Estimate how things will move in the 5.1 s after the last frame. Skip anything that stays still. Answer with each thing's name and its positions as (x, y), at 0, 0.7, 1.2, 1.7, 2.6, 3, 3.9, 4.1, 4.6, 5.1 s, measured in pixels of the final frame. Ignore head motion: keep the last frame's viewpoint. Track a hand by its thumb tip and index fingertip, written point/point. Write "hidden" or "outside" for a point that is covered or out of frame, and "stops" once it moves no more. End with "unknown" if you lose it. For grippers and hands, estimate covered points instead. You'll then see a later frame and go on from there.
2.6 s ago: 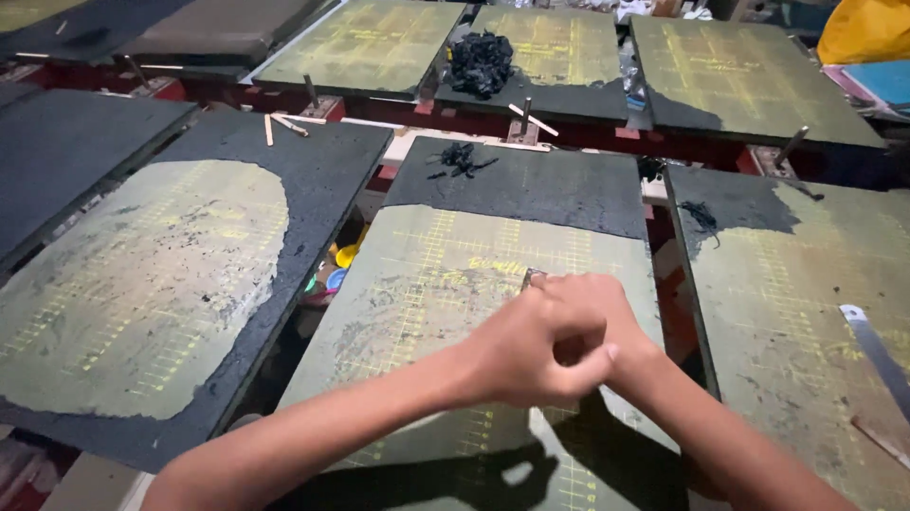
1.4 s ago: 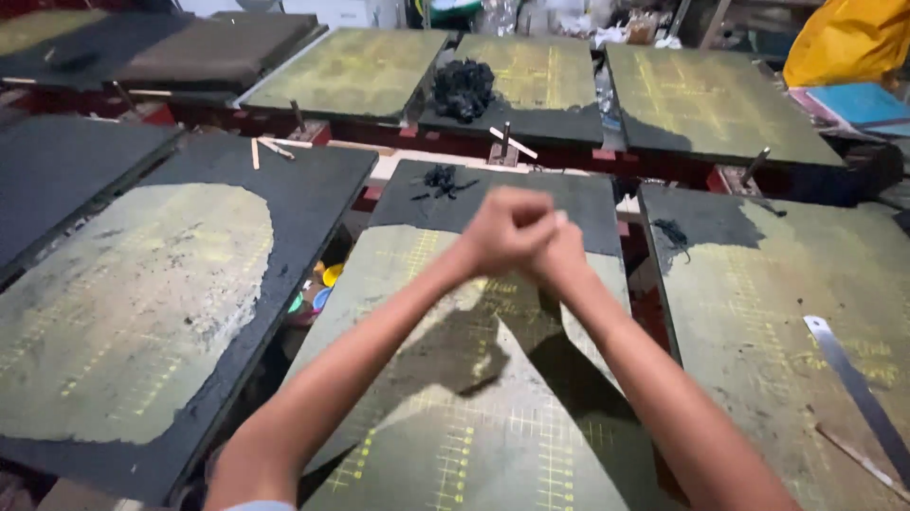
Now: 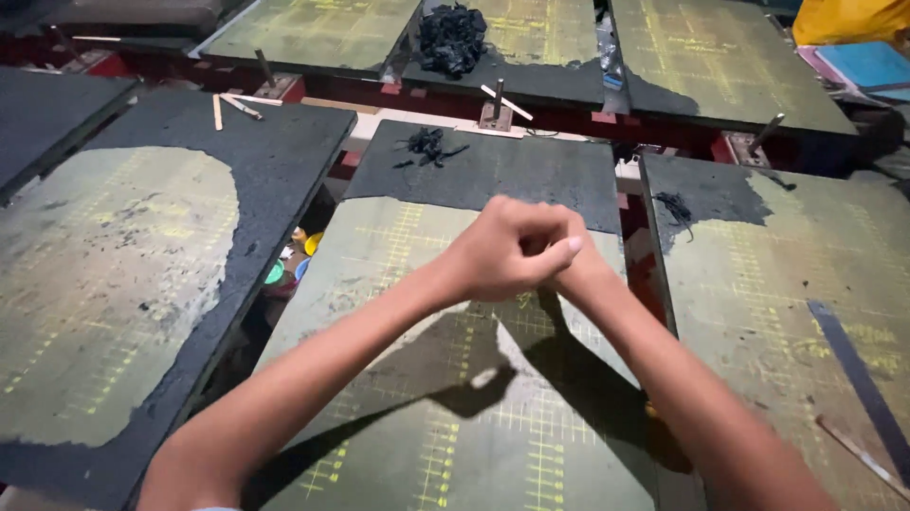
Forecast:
metal putty scraper with paint-crusted white handle: hidden hidden (538, 213) (518, 281) (514, 278) (531, 263) (530, 267) (532, 258) (534, 254) (547, 282)
left hand: (576, 242)/(559, 259) (594, 222)/(577, 237) (614, 153)/(584, 184) (568, 325)/(564, 318) (537, 302)/(520, 284) (524, 286)/(539, 264) (544, 304)/(546, 285) (541, 304)/(550, 255) (518, 283)/(531, 238) (542, 315)/(571, 270)
right hand: (501, 192)/(521, 180) (520, 230)/(536, 227) (510, 196)/(522, 200) (500, 259)/(507, 251) (545, 262)/(531, 247) (545, 248)/(536, 231) (524, 247)/(541, 251) (537, 229)/(532, 223) (558, 243)/(545, 232) (568, 268)/(554, 249)

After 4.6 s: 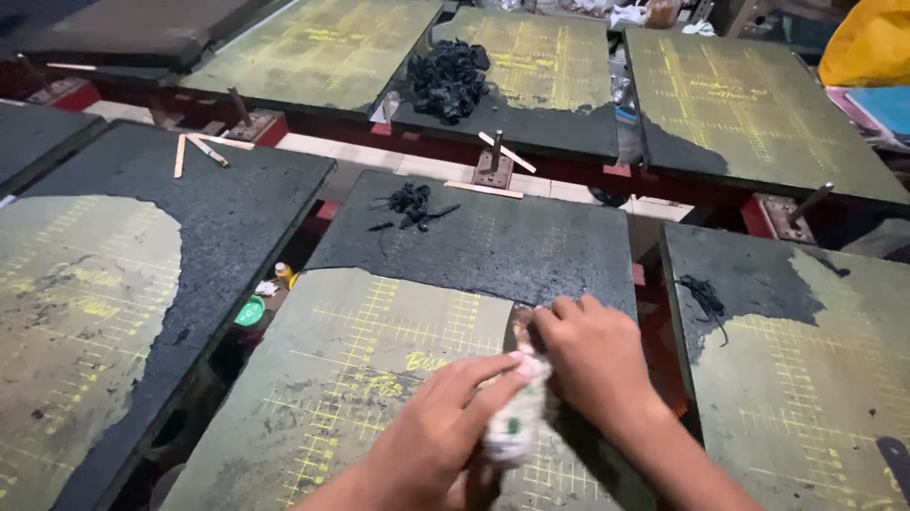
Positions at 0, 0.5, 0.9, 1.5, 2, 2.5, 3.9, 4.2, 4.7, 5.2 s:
metal putty scraper with paint-crusted white handle: (529, 372) (545, 426) (567, 398) (589, 395) (599, 405) (589, 411) (614, 406) stops
left hand: (503, 443)/(523, 375) outside/(578, 451) (534, 488)/(555, 437) (532, 493)/(576, 433) (538, 498)/(572, 444) outside/(592, 445) outside/(654, 493) outside/(632, 486) outside/(642, 479) outside/(657, 493)
right hand: (562, 342)/(546, 327) (573, 382)/(557, 356) (590, 387)/(564, 334) (613, 369)/(585, 329) (616, 373)/(595, 329) (630, 384)/(593, 339) (588, 385)/(569, 364) (581, 386)/(563, 380) (570, 391)/(561, 345) (572, 374)/(565, 341)

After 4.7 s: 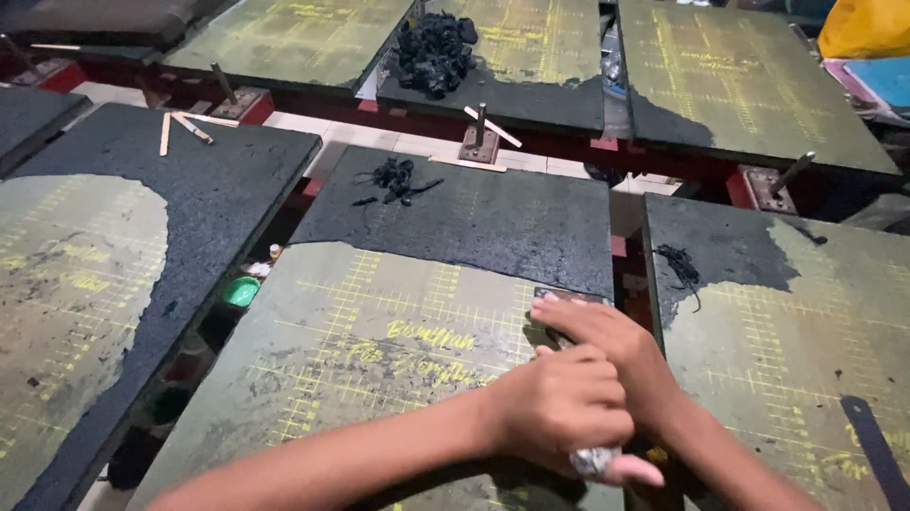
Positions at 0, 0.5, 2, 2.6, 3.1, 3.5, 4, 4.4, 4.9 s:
metal putty scraper with paint-crusted white handle: (580, 366) (580, 363) (587, 374) (581, 360) (588, 364) (583, 365) (600, 399) (593, 395) (595, 394)
left hand: (653, 487)/(601, 433) (655, 462)/(614, 445) (652, 488)/(624, 470) (625, 464)/(598, 452) (638, 482)/(611, 462) (639, 479)/(613, 460) outside/(650, 507) (657, 492)/(634, 490) (646, 501)/(627, 496)
right hand: (542, 357)/(533, 313) (545, 341)/(538, 309) (575, 323)/(583, 270) (601, 322)/(586, 283) (602, 329)/(613, 270) (610, 338)/(600, 283) (583, 302)/(586, 295) (593, 293)/(590, 293) (603, 284)/(604, 294)

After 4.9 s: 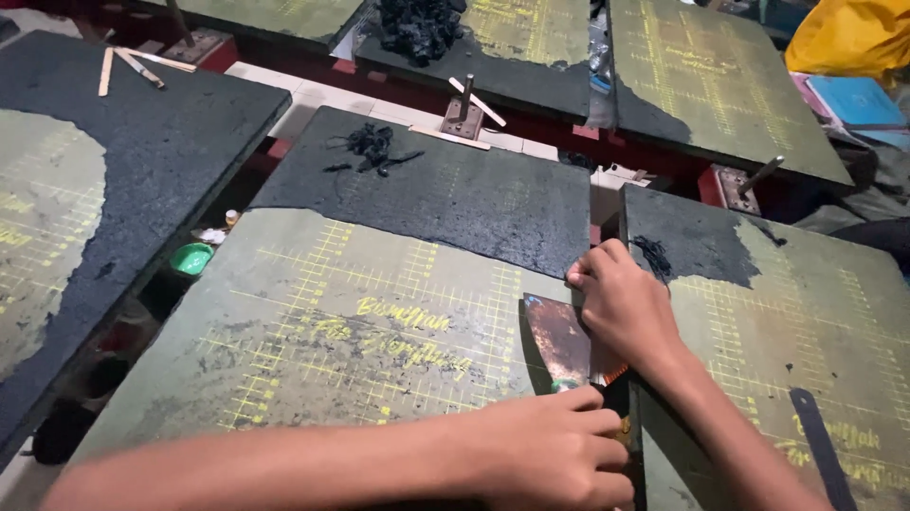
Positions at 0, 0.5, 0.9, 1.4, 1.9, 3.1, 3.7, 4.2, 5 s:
metal putty scraper with paint-crusted white handle: (572, 383) (565, 375) (559, 368) (559, 365) (550, 363) (539, 359) (558, 359) (559, 357) (556, 364)
left hand: (616, 491)/(597, 486) (610, 497)/(585, 475) (608, 487)/(585, 466) (611, 462)/(576, 447) (600, 471)/(579, 449) (582, 465)/(570, 438) (574, 474)/(580, 450) (605, 464)/(582, 446) (601, 474)/(578, 455)
right hand: (583, 274)/(582, 283) (582, 264)/(578, 263) (570, 275)/(579, 287) (571, 273)/(580, 281) (571, 272)/(581, 280) (574, 275)/(584, 281) (570, 272)/(583, 282) (588, 253)/(575, 272) (572, 269)/(578, 290)

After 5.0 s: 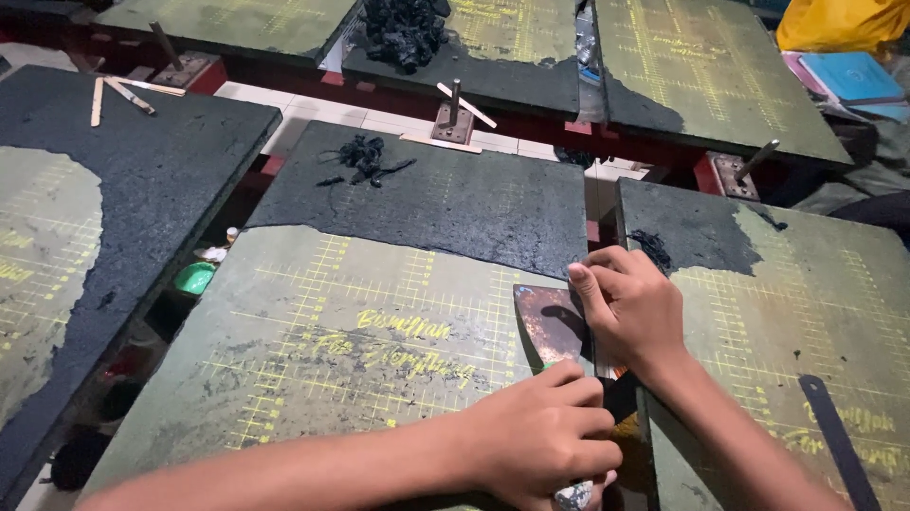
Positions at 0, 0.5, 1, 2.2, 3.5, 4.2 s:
metal putty scraper with paint-crusted white handle: (560, 366) (563, 343) (554, 312) (602, 350) (607, 353) (612, 348)
left hand: (612, 476)/(588, 457) (608, 446)/(580, 438) (621, 392)/(587, 389) (633, 469)/(636, 436) (686, 449)/(647, 427) (698, 429)/(662, 417)
right hand: (571, 269)/(579, 289) (638, 232)/(609, 237) (563, 318)/(559, 275) (583, 299)/(628, 323) (624, 293)/(636, 323) (605, 290)/(628, 317)

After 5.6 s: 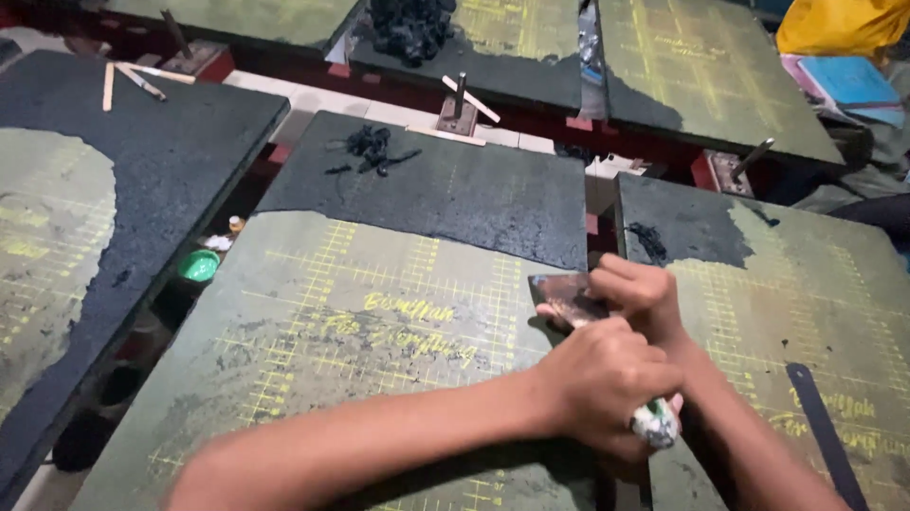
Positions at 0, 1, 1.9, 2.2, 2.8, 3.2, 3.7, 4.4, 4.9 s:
metal putty scraper with paint-crusted white handle: (594, 334) (597, 326) (595, 293) (591, 323) (516, 366) (478, 285) (444, 277) (446, 269) (446, 288)
left hand: (665, 426)/(648, 399) (666, 389)/(652, 385) (666, 320)/(631, 326) (667, 368)/(626, 358) (569, 468)/(543, 434) (497, 319)/(479, 315) (480, 296)/(443, 298) (488, 293)/(453, 291) (478, 308)/(451, 307)
right hand: (592, 281)/(614, 306) (544, 311)/(570, 300) (587, 315)/(582, 285) (595, 329)/(580, 278) (534, 316)/(522, 301) (504, 271)/(499, 257) (466, 259)/(475, 256) (477, 254)/(487, 252) (468, 265)/(484, 271)

